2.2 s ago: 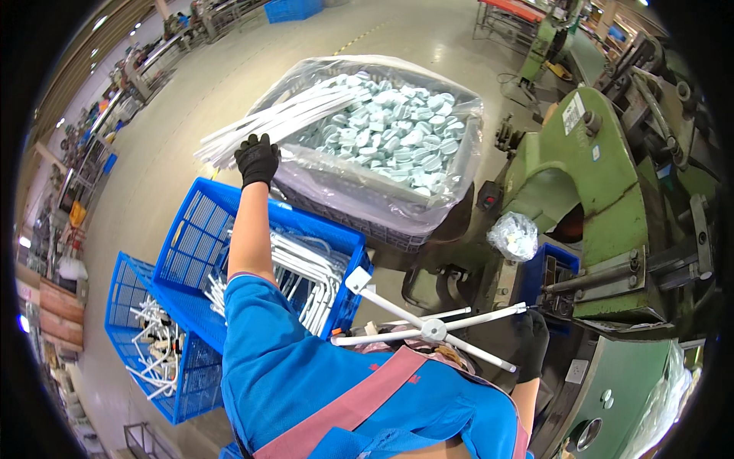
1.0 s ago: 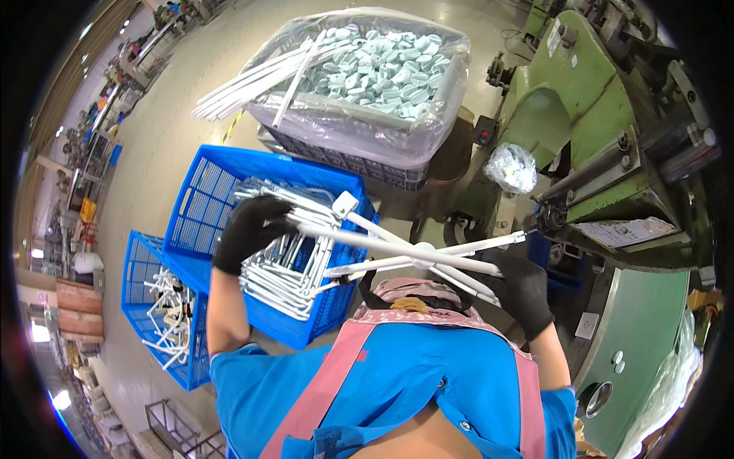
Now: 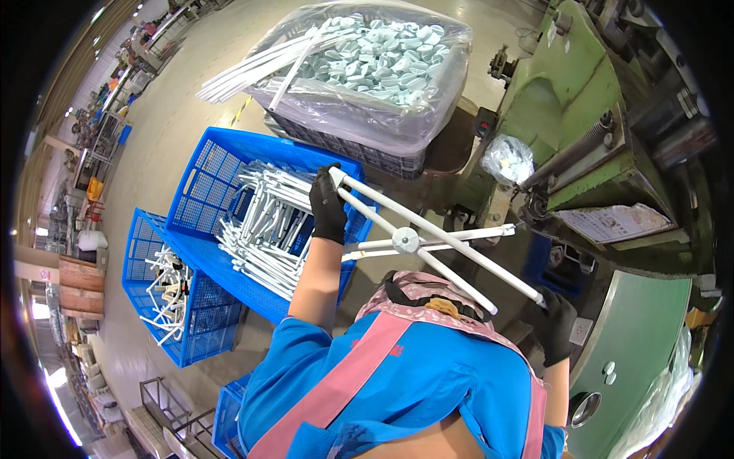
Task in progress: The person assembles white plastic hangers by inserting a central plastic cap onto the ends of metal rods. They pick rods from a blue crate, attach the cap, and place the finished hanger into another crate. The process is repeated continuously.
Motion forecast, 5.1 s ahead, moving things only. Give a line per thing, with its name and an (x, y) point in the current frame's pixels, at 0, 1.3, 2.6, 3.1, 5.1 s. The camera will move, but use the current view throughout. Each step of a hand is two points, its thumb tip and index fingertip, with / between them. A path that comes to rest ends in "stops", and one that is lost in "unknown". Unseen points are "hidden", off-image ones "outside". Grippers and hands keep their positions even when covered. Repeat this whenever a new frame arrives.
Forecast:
white folding tube frame: (405, 240) (447, 246) (449, 225) (462, 247) (449, 290)
straight white metal rod: (438, 232) (458, 211) (457, 217) (460, 234) (457, 286)
left hand: (320, 172)/(337, 165) (419, 204)/(424, 192) (373, 221)/(388, 199) (390, 241)/(408, 209) (403, 76)/(399, 81)
right hand: (530, 304)/(540, 291) (499, 241)/(499, 235) (496, 237)/(498, 231) (486, 258)/(493, 249) (466, 345)/(480, 336)

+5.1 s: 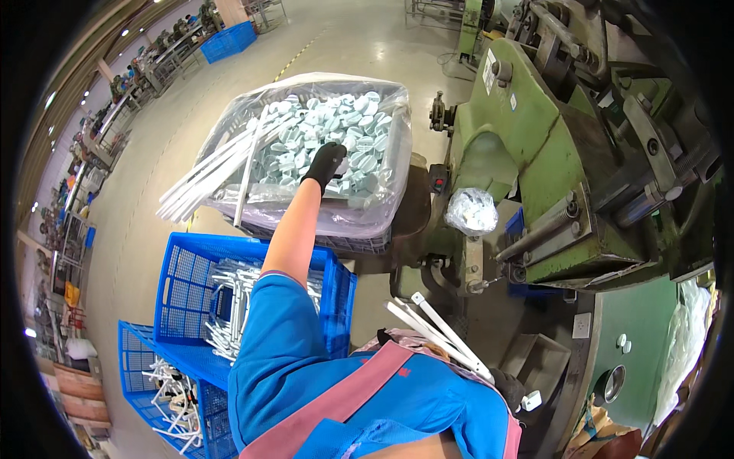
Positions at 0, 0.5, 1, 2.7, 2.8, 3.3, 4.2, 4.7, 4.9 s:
white folding tube frame: (450, 342) (444, 337) (458, 335) (463, 295) (465, 296) (462, 288) (456, 288) (464, 292) (471, 294)
straight white metal rod: (456, 339) (445, 327) (455, 325) (465, 276) (466, 275) (467, 274) (461, 271) (462, 268) (467, 267)
round pale plastic cap: hidden hidden (476, 273) (489, 285) stops
round pale plastic cap: hidden hidden hidden hidden hidden hidden hidden (447, 314) (456, 296)
left hand: (353, 156)/(350, 161) (370, 162)/(365, 158) (468, 276)/(474, 252) (397, 281)/(390, 269) (396, 280)/(389, 268) (399, 279)/(388, 266) (456, 348)/(456, 324) (443, 307)/(446, 281) (452, 307)/(453, 277)
right hand: (482, 385)/(491, 373) (482, 375)/(492, 361) (499, 354)/(503, 340) (504, 282)/(499, 269) (515, 270)/(503, 263) (510, 276)/(504, 263) (500, 294)/(502, 276) (499, 297)/(509, 282) (497, 297)/(507, 288)

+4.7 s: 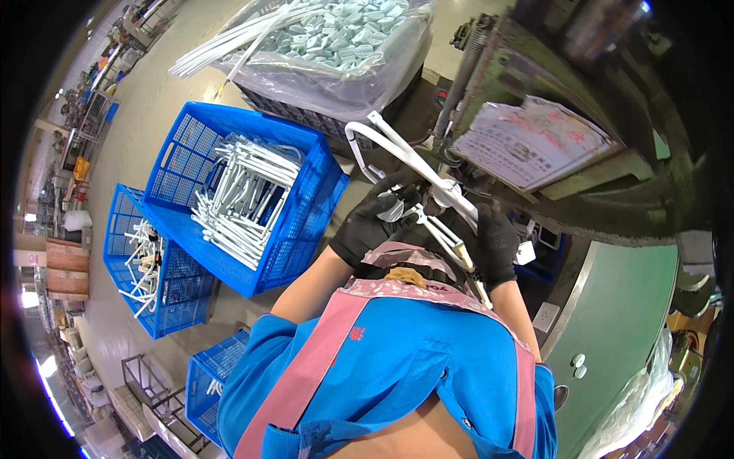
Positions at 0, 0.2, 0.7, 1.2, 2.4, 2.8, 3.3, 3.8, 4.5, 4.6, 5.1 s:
white folding tube frame: (424, 202) (430, 204) (440, 204) (443, 206) (431, 203) (434, 216) (447, 261) stops
straight white metal rod: (430, 174) (434, 174) (439, 183) (444, 192) (447, 189) (449, 206) (465, 276) (471, 272) (469, 278) stops
round pale plastic cap: (391, 210) (405, 192) (442, 188) (448, 194) (452, 197) (460, 217) (473, 305) (480, 301) (475, 307) (475, 306) (470, 302)
left hand: (388, 198)/(403, 176) (396, 200)/(409, 171) (446, 204)/(446, 166) (450, 211)/(450, 179) (386, 112)/(387, 124) (388, 118)/(389, 130) (446, 172)/(438, 185) (452, 180)/(443, 189) stops
right hand: (461, 224)/(477, 211) (458, 220)/(472, 216) (457, 219)/(466, 212) (458, 222)/(470, 208) (465, 227)/(480, 217) (467, 249)/(489, 239) (462, 321)/(479, 312) (471, 317)/(486, 304) (463, 321)/(481, 307) (463, 321)/(481, 304) (459, 318)/(476, 303)

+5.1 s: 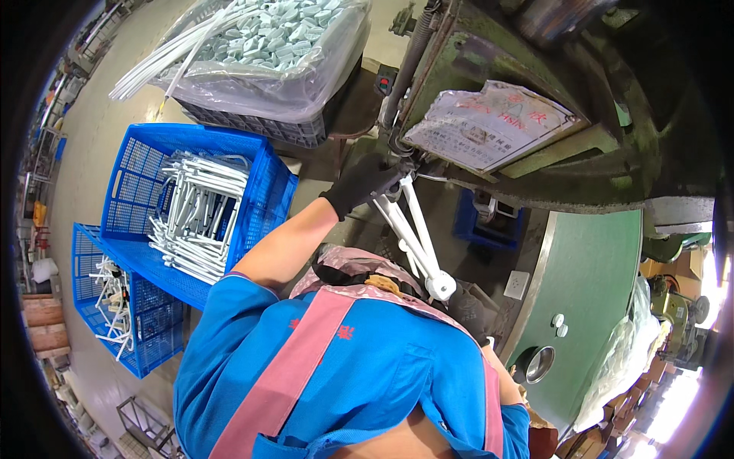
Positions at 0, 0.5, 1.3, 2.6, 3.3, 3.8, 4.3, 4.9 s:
white folding tube frame: (414, 249) (415, 252) (422, 250) (374, 308) (383, 391) (405, 416) (429, 405) (420, 386)
straight white metal rod: (431, 259) (436, 261) (448, 259) (354, 296) (374, 382) (405, 422) (435, 411) (421, 403)
round pale plastic cap: (440, 285) (447, 285) (462, 287) (360, 312) (375, 394) (392, 435) (418, 427) (407, 428)
left hand: (405, 168)/(395, 181) (402, 172)/(402, 184) (404, 192)/(410, 183) (322, 245)/(331, 243) (360, 328)/(367, 327) (461, 389)/(452, 388) (457, 360)/(459, 358) (495, 349)/(507, 371)
right hand: (431, 301)/(446, 285) (437, 301)/(446, 289) (454, 306)/(462, 282) (378, 336)/(382, 333) (380, 409)/(385, 407) (373, 432)/(383, 427) (404, 432)/(412, 429) (399, 425)/(404, 408)

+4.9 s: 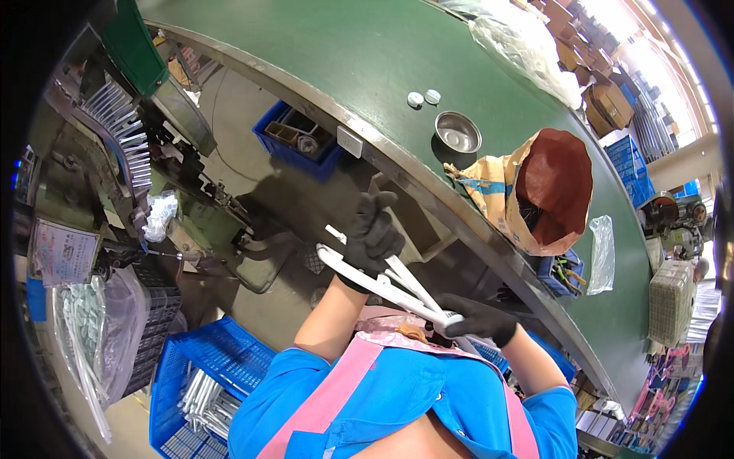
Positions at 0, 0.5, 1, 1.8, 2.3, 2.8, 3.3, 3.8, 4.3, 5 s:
white folding tube frame: (401, 294) (384, 289) (398, 242) (353, 277) (347, 304) (337, 306) (335, 312) (337, 317) (329, 314) (266, 307)
straight white metal rod: (424, 298) (418, 295) (395, 219) (366, 285) (378, 293) (388, 300) (388, 302) (381, 312) (344, 317) (267, 276)
round pale plastic cap: (451, 324) (428, 291) (406, 260) hidden hidden hidden hidden hidden hidden hidden
left hand: (360, 202)/(396, 192) (360, 207)/(409, 200) (385, 205)/(399, 205) (349, 312)/(346, 316) (374, 324)/(373, 318) (373, 320)/(373, 312) (372, 323)/(374, 311) (364, 335)/(367, 328) (344, 339)/(343, 339) (272, 290)/(280, 300)
right hand: (437, 334)/(426, 317) (428, 315)/(429, 328) (399, 225)/(391, 237) (383, 288)/(383, 269) (412, 313)/(397, 304) (407, 292)/(410, 280) (404, 294)/(402, 287) (419, 273)/(429, 263) (431, 152)/(430, 153) (303, 296)/(299, 291)

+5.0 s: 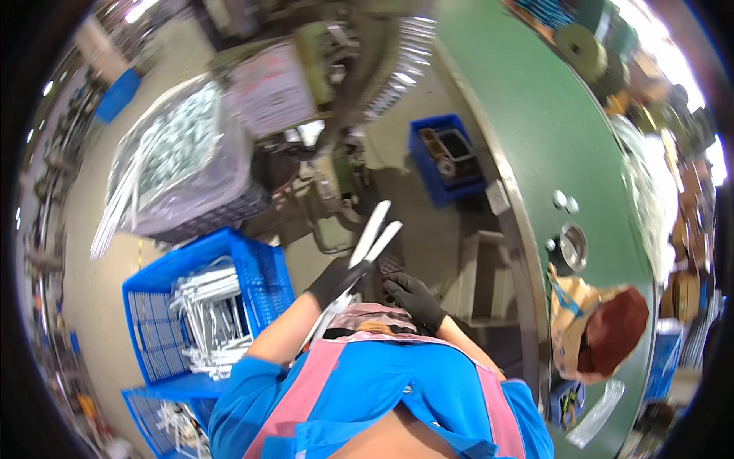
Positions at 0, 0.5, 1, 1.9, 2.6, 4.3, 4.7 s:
white folding tube frame: (353, 273) (423, 208) (422, 277) (379, 265) (361, 265) (369, 229) (365, 231)
straight white metal rod: (374, 251) (431, 185) (441, 282) (400, 271) (374, 271) (385, 235) (382, 236)
round pale plastic cap: hidden (441, 239) (458, 303) (417, 294) (396, 291) (401, 254) (398, 255)
left hand: (371, 264)/(368, 276) (440, 189)/(444, 197) (298, 148)/(304, 143) (316, 129)/(320, 122) (310, 218)/(318, 210) (322, 171)/(329, 170) (329, 175)/(330, 185)
right hand: (389, 286)/(386, 280) (427, 253)/(440, 228) (455, 311)/(463, 296) (407, 307)/(420, 282) (400, 309)/(406, 280) (409, 273)/(411, 229) (402, 271)/(406, 234)

